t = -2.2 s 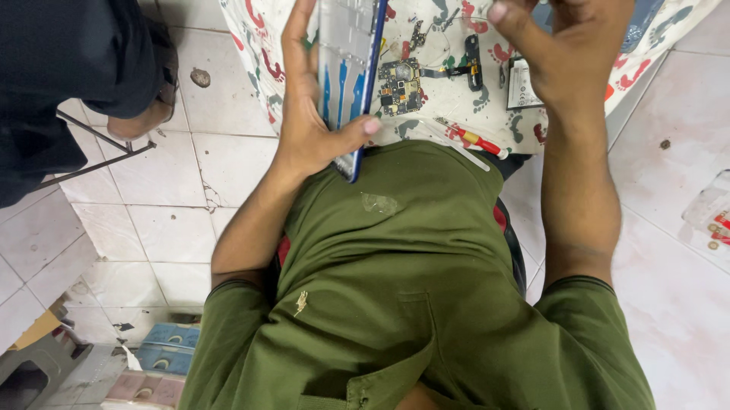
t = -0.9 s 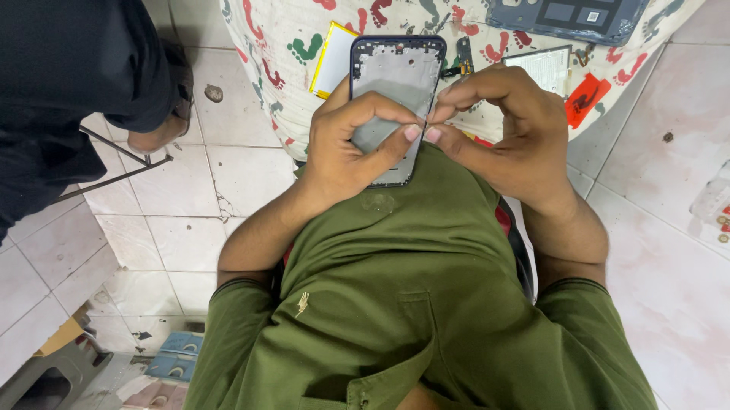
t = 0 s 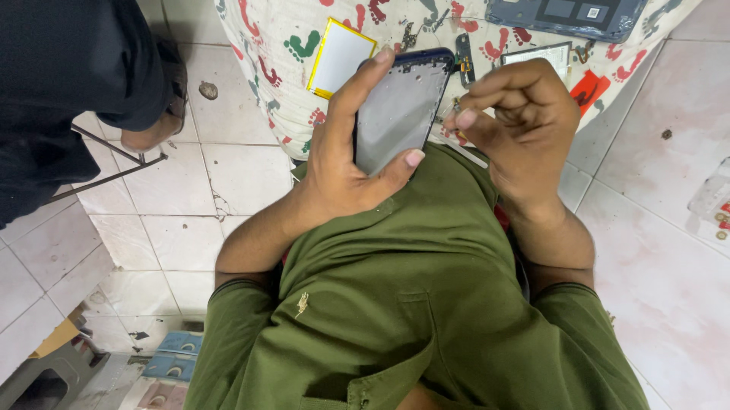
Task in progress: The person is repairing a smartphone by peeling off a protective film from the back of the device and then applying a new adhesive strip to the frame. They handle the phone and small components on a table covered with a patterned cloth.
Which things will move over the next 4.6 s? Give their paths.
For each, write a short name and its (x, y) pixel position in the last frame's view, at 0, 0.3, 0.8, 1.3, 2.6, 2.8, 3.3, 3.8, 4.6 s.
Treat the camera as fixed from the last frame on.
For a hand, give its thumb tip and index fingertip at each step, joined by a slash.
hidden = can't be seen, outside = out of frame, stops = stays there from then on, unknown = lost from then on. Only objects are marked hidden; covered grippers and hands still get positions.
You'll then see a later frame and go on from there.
blue smartphone frame: (399, 112) (405, 126) (417, 136) (422, 139) (409, 131) (403, 127) (393, 123) (397, 123) (402, 127)
thin black flex cable strip: (449, 118) (445, 117) (451, 127) (457, 136) (443, 131) (439, 130) (428, 120) (425, 125) hidden
left hand: (413, 152)/(374, 71) (413, 163)/(367, 77) (413, 164)/(397, 122) (419, 165)/(405, 127) (417, 147)/(382, 103) (417, 133)/(377, 88) (411, 121)/(365, 85) (401, 121)/(366, 79) (417, 139)/(418, 127)
right hand: (465, 109)/(486, 98) (462, 105)/(508, 71) (464, 112)/(510, 72) (469, 117)/(511, 71) (445, 115)/(461, 102) (445, 113)/(459, 104) (431, 124)/(445, 112) (437, 126)/(444, 119) (432, 157)/(441, 141)

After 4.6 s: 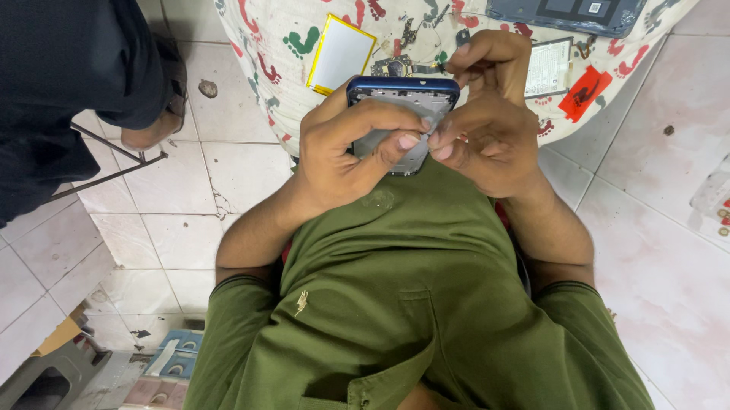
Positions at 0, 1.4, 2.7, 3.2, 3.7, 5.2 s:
blue smartphone frame: (399, 123) (398, 120) (387, 127) (378, 122) (377, 125) (401, 141)
thin black flex cable strip: hidden (462, 144) (432, 142) (419, 137) hidden (414, 143)
left hand: (415, 134)/(416, 122) (405, 131)/(401, 116) (406, 121)/(387, 83) (402, 102)/(364, 77) (396, 98)/(371, 71) (387, 125)/(380, 97)
right hand: (431, 153)/(440, 137) (428, 120)/(452, 120) (423, 127)/(425, 122) (420, 123)/(409, 113) (414, 115)/(407, 122) (439, 146)/(461, 119)

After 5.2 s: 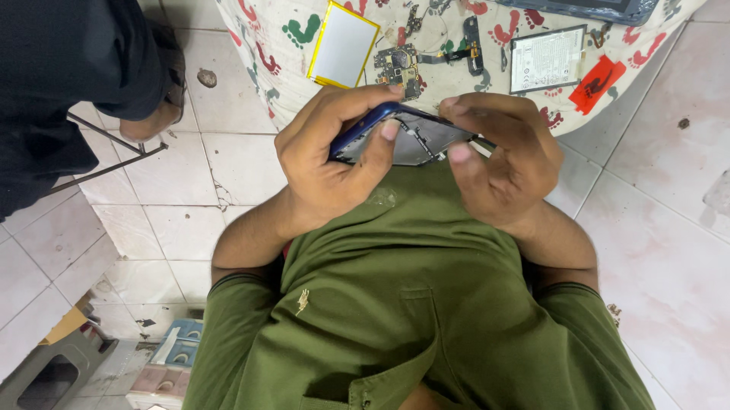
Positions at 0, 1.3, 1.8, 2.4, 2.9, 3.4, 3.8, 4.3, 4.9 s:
blue smartphone frame: (405, 137) (398, 149) (396, 149) (395, 150) (394, 151) (395, 152) (398, 154) stops
left hand: (390, 120)/(383, 91) (406, 138)/(382, 111) (407, 140)/(375, 117) (406, 146)/(376, 120) (406, 148)/(370, 125) (408, 152)/(372, 128) (412, 158)/(371, 135) (413, 155)/(377, 130) (415, 157)/(385, 137)
right hand: (445, 142)/(467, 115) (425, 152)/(428, 147) (421, 157)/(428, 147) (429, 153)/(432, 146) (419, 145)/(446, 144) (428, 146)/(443, 145) (426, 146)/(444, 142) (425, 139)/(444, 141) (427, 148)/(439, 125)

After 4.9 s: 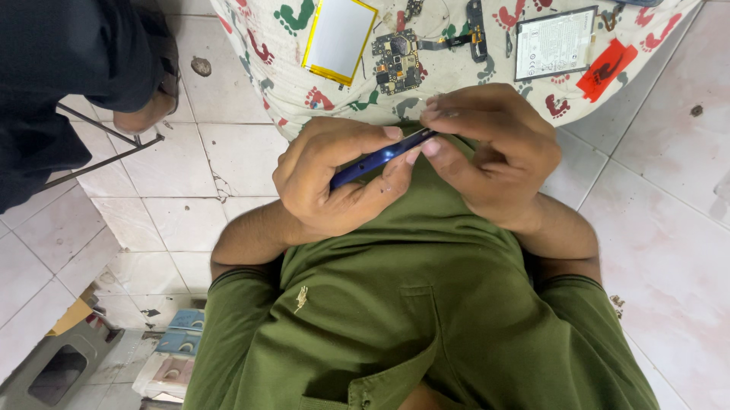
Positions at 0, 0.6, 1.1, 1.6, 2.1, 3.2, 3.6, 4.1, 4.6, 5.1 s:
blue smartphone frame: (394, 153) (396, 152) (396, 149) (393, 146) (392, 157) (395, 132) (395, 127) (393, 129) (397, 129) (415, 140)
left hand: (413, 150)/(381, 131) (414, 149)/(383, 131) (418, 149)/(395, 123) (408, 148)/(380, 124) (414, 155)/(386, 134) (408, 129)/(388, 102) (403, 127)/(395, 84) (402, 126)/(391, 102) (399, 121)/(383, 96) (414, 162)/(397, 144)
right hand: (427, 140)/(439, 116) (424, 143)/(429, 124) (432, 142)/(432, 123) (414, 145)/(435, 117) (429, 131)/(428, 124) (420, 129)/(428, 115) (420, 129)/(427, 111) (417, 132)/(426, 106) (421, 121)/(422, 103) (429, 151)/(446, 136)

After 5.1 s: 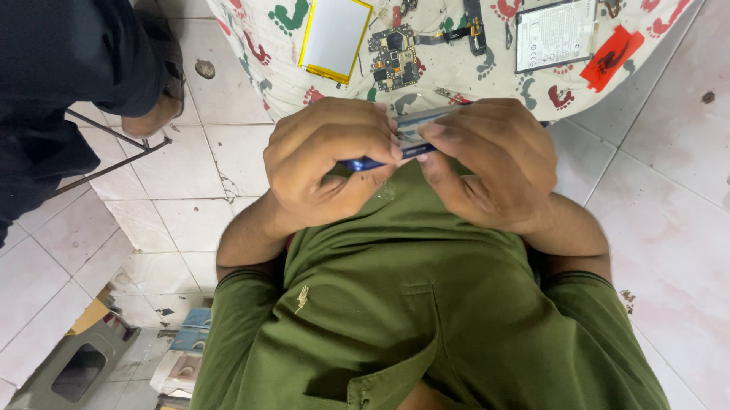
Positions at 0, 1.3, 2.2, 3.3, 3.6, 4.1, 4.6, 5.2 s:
blue smartphone frame: (408, 137) (363, 156) (350, 209) (359, 221) (371, 216) (370, 210) (368, 213) (366, 207)
left hand: (408, 159)/(389, 142) (341, 133)/(312, 107) (350, 204)/(351, 175) (350, 209)/(351, 175) (368, 204)/(375, 173) (367, 196)/(377, 166) (367, 207)/(371, 171) (359, 195)/(359, 159)
right hand: (424, 147)/(440, 132) (503, 105)/(531, 65) (462, 115)/(462, 98) (468, 79)/(471, 69) (451, 132)/(449, 114) (400, 238)/(399, 193) (419, 220)/(416, 183) (486, 43)/(503, 48)

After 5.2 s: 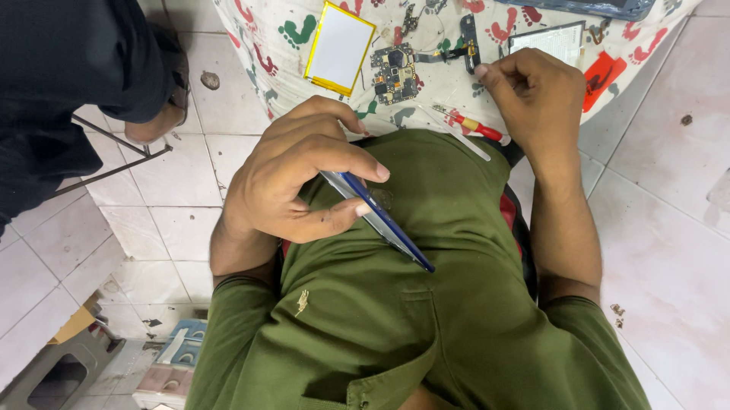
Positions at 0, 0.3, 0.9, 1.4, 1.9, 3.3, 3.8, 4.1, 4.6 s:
blue smartphone frame: (376, 214) (375, 214) (373, 212) (373, 210) (371, 211) (389, 192) (391, 183) (377, 174) (395, 177)
left hand: (369, 203)/(372, 169) (368, 201)/(374, 169) (363, 201)/(371, 168) (363, 191)/(370, 153) (363, 192)/(367, 156) (370, 231)/(334, 253) (373, 227)/(362, 273) (379, 205)/(390, 259) (389, 194)/(389, 196)
right hand: (485, 69)/(500, 75) (488, 46)/(491, 44) unknown

